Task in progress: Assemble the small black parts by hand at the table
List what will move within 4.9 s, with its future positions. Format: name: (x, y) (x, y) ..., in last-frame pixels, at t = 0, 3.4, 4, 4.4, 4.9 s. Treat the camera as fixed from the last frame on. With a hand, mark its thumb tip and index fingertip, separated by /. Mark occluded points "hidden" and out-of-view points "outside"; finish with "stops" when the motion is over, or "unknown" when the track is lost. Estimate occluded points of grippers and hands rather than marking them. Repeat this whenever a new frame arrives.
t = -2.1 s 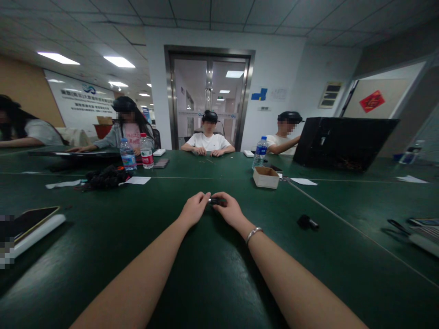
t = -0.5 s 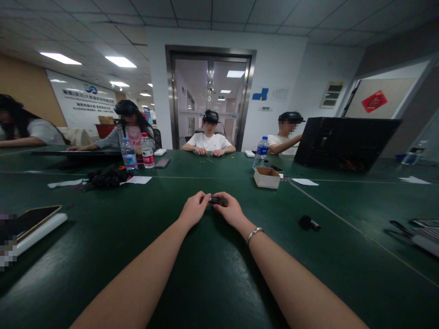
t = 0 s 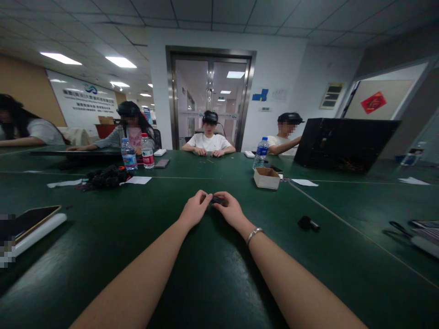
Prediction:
small black clip-on microphone: (218, 200) hidden (51, 234) stops
small black clip-on microphone: (308, 223) (214, 202) (215, 205) (218, 201) (216, 200)
left hand: (210, 196)/(209, 200) (84, 219)/(78, 220) (208, 214)/(212, 202) (214, 202)/(216, 201) (214, 198)/(215, 197)
right hand: (214, 205)/(215, 197) (206, 199)/(209, 206) (217, 191)/(216, 199) (219, 195)/(221, 194) (217, 206)/(210, 196)

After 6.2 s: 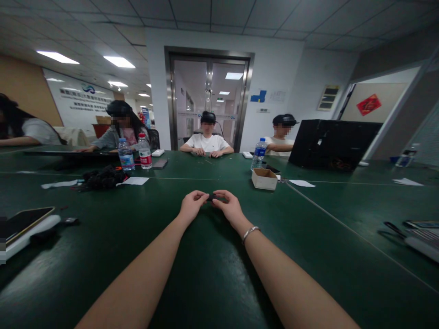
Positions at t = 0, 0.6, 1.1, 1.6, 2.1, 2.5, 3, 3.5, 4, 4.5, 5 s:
right hand: (213, 201)/(214, 194) (212, 204)/(215, 196) (214, 202)/(216, 194) (214, 202)/(217, 195) (214, 202)/(216, 194) (216, 195)/(217, 194) stops

